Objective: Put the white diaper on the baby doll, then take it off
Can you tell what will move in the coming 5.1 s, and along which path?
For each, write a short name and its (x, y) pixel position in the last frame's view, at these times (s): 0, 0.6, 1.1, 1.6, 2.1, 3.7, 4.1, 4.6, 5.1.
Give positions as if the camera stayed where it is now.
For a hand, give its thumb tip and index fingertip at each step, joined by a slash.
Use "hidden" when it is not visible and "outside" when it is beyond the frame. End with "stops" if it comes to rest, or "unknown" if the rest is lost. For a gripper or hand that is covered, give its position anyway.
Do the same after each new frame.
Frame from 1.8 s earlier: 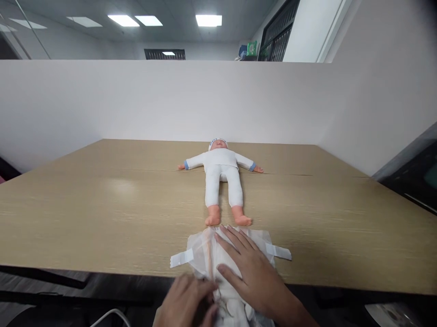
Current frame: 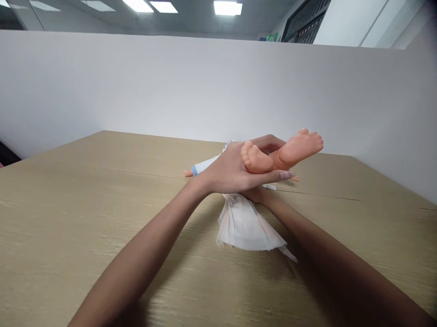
baby doll in white outfit: (236, 168) (253, 187) (247, 181) (242, 181) (243, 182) (239, 190) stops
white diaper: (246, 223) (246, 224) (246, 224) (246, 224) (246, 224) (238, 183) (238, 200) (241, 206) (239, 206)
left hand: (294, 175)/(290, 159) (293, 228)/(291, 203) (222, 251)/(234, 229) (195, 238)/(229, 228) (206, 233)/(233, 229) (233, 163)/(231, 168) (228, 177)/(224, 184) (261, 186)/(257, 184) (267, 204)/(260, 186)
right hand: (250, 174)/(233, 171) (271, 211)/(275, 195) (299, 240)/(278, 231) (286, 237)/(271, 234) (288, 238)/(270, 233) (251, 171)/(246, 173) (261, 187)/(254, 186) (274, 206)/(281, 207) (280, 202)/(289, 214)

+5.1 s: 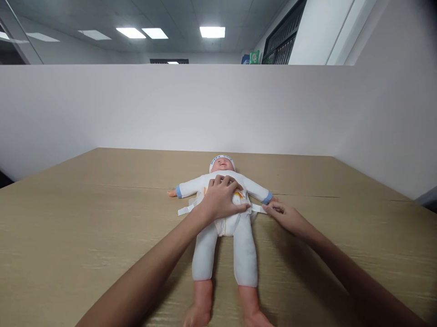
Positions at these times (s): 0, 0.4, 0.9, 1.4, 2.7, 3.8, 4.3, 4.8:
left hand: (249, 208)/(242, 192) (246, 206)/(239, 190) (224, 193)/(227, 183) (194, 208)/(187, 208) (215, 196)/(208, 195) (218, 250)/(218, 252) (222, 235)/(212, 230) (222, 232)/(214, 236)
right hand: (262, 205)/(272, 216) (231, 187)/(240, 195) (244, 210)/(234, 191) (217, 201)/(216, 200) (215, 188)/(223, 198) (233, 224)/(224, 201) (234, 234)/(237, 241) (234, 240)/(232, 237)

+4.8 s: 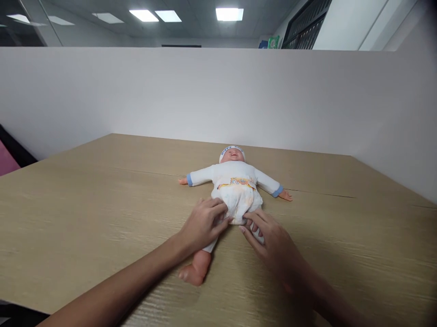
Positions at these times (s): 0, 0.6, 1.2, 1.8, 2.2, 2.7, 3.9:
left hand: (232, 218)/(224, 221) (231, 218)/(225, 217) (231, 218)/(224, 210) (230, 218)/(228, 211) (231, 212)/(229, 207) (233, 213)/(232, 212) (225, 208)/(220, 206)
right hand: (243, 227)/(241, 224) (242, 230)/(240, 222) (247, 230)/(239, 218) (244, 226)/(245, 225) (247, 216)/(255, 212) (246, 216)/(250, 218) (250, 215)/(252, 216)

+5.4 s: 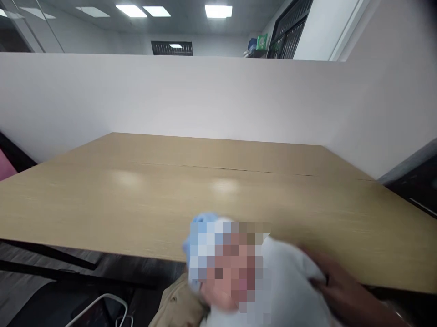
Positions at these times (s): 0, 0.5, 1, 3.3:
baby doll in white outfit: (287, 304) outside outside outside
white diaper: hidden outside outside (248, 293)
left hand: (225, 326)/(214, 297) outside/(193, 325) outside outside
right hand: (296, 274)/(279, 249) (247, 312)/(236, 293) outside (257, 290)/(262, 290)

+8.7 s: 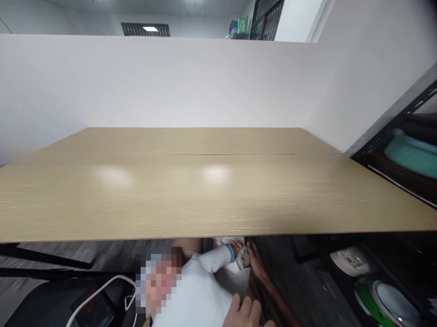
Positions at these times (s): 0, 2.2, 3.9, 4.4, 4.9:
baby doll in white outfit: (208, 311) (209, 326) outside (239, 280) (227, 244)
left hand: (263, 322)/(259, 322) (273, 325)/(262, 325) unknown
right hand: (244, 240)/(246, 236) (227, 265)/(226, 249) (279, 283)/(256, 243) (265, 226)/(263, 219) (259, 213)/(260, 208)

